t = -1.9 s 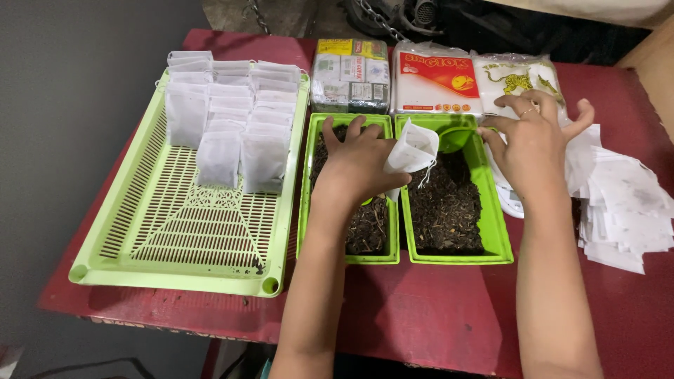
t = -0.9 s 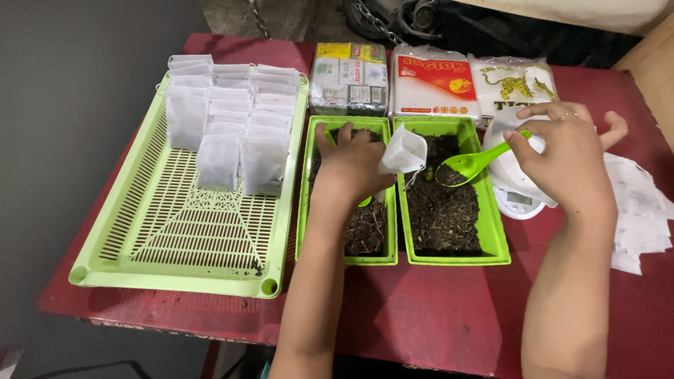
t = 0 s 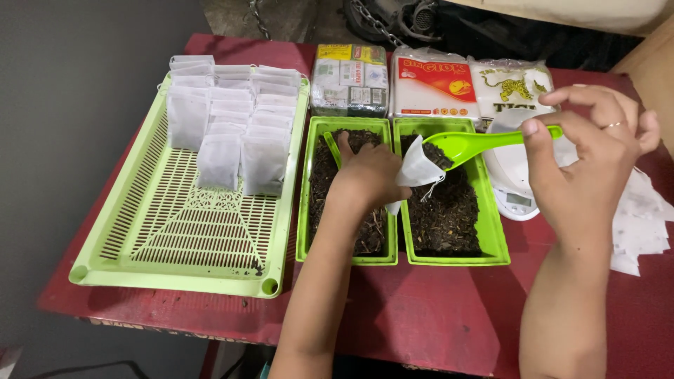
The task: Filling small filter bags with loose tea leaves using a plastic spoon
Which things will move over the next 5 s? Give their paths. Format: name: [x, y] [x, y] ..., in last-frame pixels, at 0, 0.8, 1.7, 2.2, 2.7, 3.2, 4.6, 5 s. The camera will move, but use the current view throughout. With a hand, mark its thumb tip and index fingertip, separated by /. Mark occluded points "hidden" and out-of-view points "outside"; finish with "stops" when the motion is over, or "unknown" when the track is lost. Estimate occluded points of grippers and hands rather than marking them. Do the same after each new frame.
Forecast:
white filter bag: [415, 168] [411, 162] [402, 157] [405, 156] [424, 141] [445, 121] [469, 100] [461, 115]
green plastic spoon: [484, 142] [478, 127] [454, 150] [460, 170] [452, 169] stops
left hand: [410, 193]/[392, 181] [410, 187]/[390, 177] [399, 183]/[381, 172] [399, 182]/[383, 172] [427, 160]/[403, 151] [432, 167]/[420, 134] [432, 147]/[427, 140] [437, 157]/[425, 150]
right hand: [528, 121]/[531, 137] [538, 124]/[530, 125] [460, 137]/[467, 141] [482, 151]/[485, 157] [407, 180]/[415, 159] [450, 150]/[452, 142] [459, 143]/[456, 128] [460, 153]/[462, 147]

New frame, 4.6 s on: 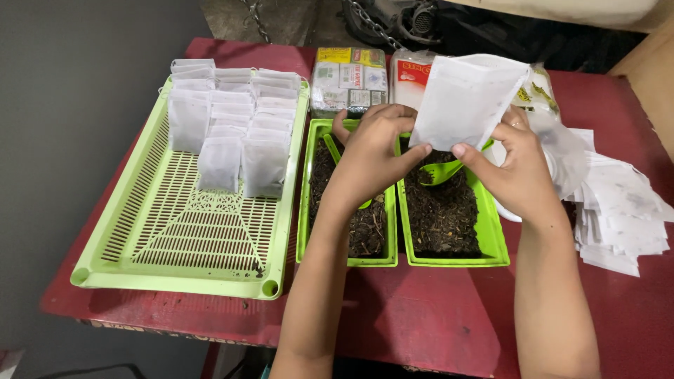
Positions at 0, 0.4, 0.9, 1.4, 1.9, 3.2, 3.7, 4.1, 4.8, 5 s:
white filter bag: [467, 102] [459, 117] [463, 120] [461, 102] [460, 112] [460, 134] [453, 136] [463, 145] [454, 162] [448, 161]
left hand: [430, 148]/[425, 141] [435, 158]/[423, 151] [449, 161]/[433, 148] [429, 151]/[426, 148] [442, 161]/[436, 148] [442, 172]/[427, 161] [449, 168]/[439, 151] [454, 163]/[446, 142] [448, 144]/[446, 143] [442, 142]/[440, 141]
right hand: [457, 144]/[454, 130] [458, 154]/[461, 148] [454, 153]/[452, 146] [465, 150]/[461, 135] [454, 156]/[463, 152] [451, 155]/[456, 151] [462, 148]/[459, 139] [462, 147]/[464, 141] [461, 150]/[464, 137] [506, 121]/[493, 91]

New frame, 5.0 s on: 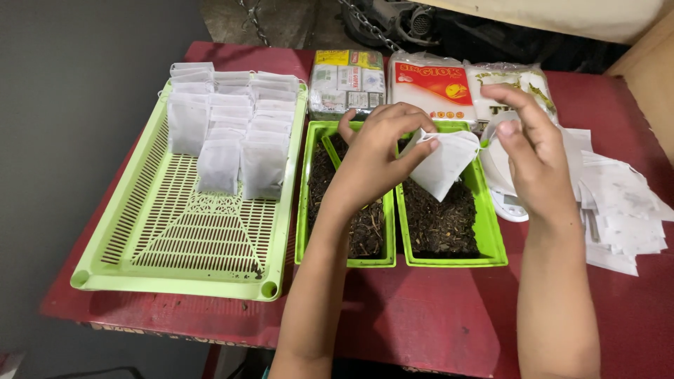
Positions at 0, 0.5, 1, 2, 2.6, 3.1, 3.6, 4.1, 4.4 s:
left hand: [438, 142]/[436, 141] [442, 148]/[443, 143] [454, 160]/[449, 137] [436, 142]/[432, 143] [432, 145]/[436, 146] [446, 218]/[439, 157] [440, 222]/[444, 164] [416, 192]/[405, 164] [416, 192]/[400, 170]
right hand: [500, 122]/[487, 91] [466, 143]/[458, 140] [461, 141]/[460, 137] [462, 137]/[462, 137] [453, 147]/[457, 145] [473, 155]/[479, 147] [478, 161]/[477, 153] [497, 134]/[492, 120] [489, 146]/[492, 142]

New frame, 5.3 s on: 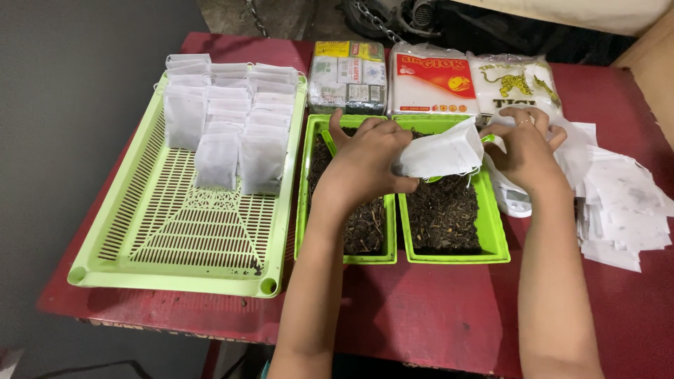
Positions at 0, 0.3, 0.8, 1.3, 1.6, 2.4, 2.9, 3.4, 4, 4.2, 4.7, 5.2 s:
white filter bag: [440, 152] [441, 151] [438, 151] [436, 151] [430, 149] [413, 147] [424, 153] [427, 144] [420, 137] [423, 137] [434, 124] [443, 139]
green plastic spoon: [484, 141] [433, 177] [436, 177] [438, 176] [439, 176] [482, 141] [503, 127] [500, 126] [460, 154] [458, 168] stops
left hand: [416, 187]/[402, 163] [416, 189]/[401, 165] [415, 186]/[397, 164] [412, 186]/[392, 169] [408, 184]/[390, 161] [388, 177]/[377, 157] [405, 185]/[389, 171] [422, 180]/[402, 162] [401, 171]/[383, 157] [405, 171]/[385, 158] [415, 163]/[395, 138] [425, 180]/[420, 128]
right hand: [486, 149]/[478, 144] [476, 148]/[460, 137] [478, 143]/[472, 133] [479, 136]/[473, 138] [470, 140]/[465, 144] [519, 107]/[519, 108] [572, 91]/[559, 106] [555, 143]/[543, 119] [480, 125]/[488, 127] [489, 142]/[490, 152] [433, 153]/[439, 121] [463, 137]/[459, 146]

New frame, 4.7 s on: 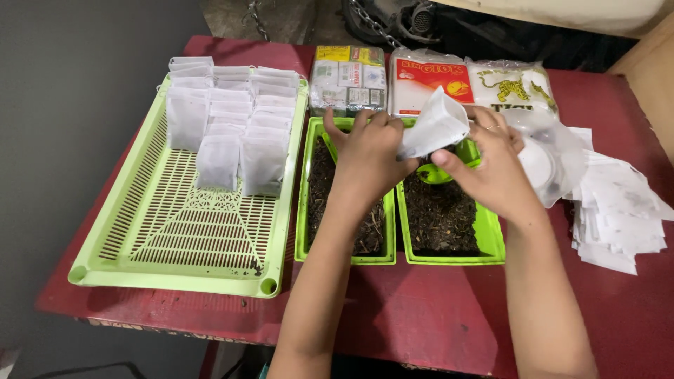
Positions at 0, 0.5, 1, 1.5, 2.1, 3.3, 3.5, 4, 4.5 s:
white filter bag: [434, 126] [442, 141] [456, 119] [468, 127] [451, 118] [461, 127] [461, 127] [453, 130] [449, 123]
left hand: [415, 165]/[396, 140] [425, 181]/[420, 130] [441, 159]/[431, 147] [439, 162]/[432, 160] [443, 150]/[432, 147] [454, 166]/[434, 154] [454, 166]/[424, 170] [432, 141]/[415, 153] [420, 132]/[413, 136]
right hand: [433, 154]/[438, 124] [463, 139]/[459, 147] [467, 144]/[469, 126] [461, 151]/[467, 135] [472, 137]/[468, 121] [460, 150]/[459, 129] [449, 149]/[451, 140] [459, 135]/[461, 145] [469, 125]/[474, 128]

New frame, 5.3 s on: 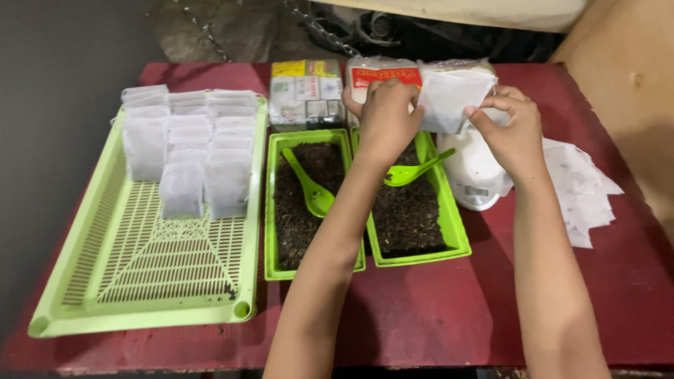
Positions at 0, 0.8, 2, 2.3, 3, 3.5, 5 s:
white filter bag: [451, 101] [492, 110] [479, 112] [479, 112] [479, 113] [490, 116] [201, 129]
left hand: [420, 109]/[415, 108] [465, 116]/[461, 117] [434, 104]/[442, 106] [437, 104]/[441, 108] [468, 107]/[457, 100] [470, 112]/[466, 110] [168, 128]/[170, 124]
right hand: [469, 112]/[473, 110] [507, 122]/[510, 119] [542, 118]/[538, 113] [541, 118]/[535, 111] [507, 113]/[503, 104] [513, 114]/[516, 113] [225, 124]/[226, 120]

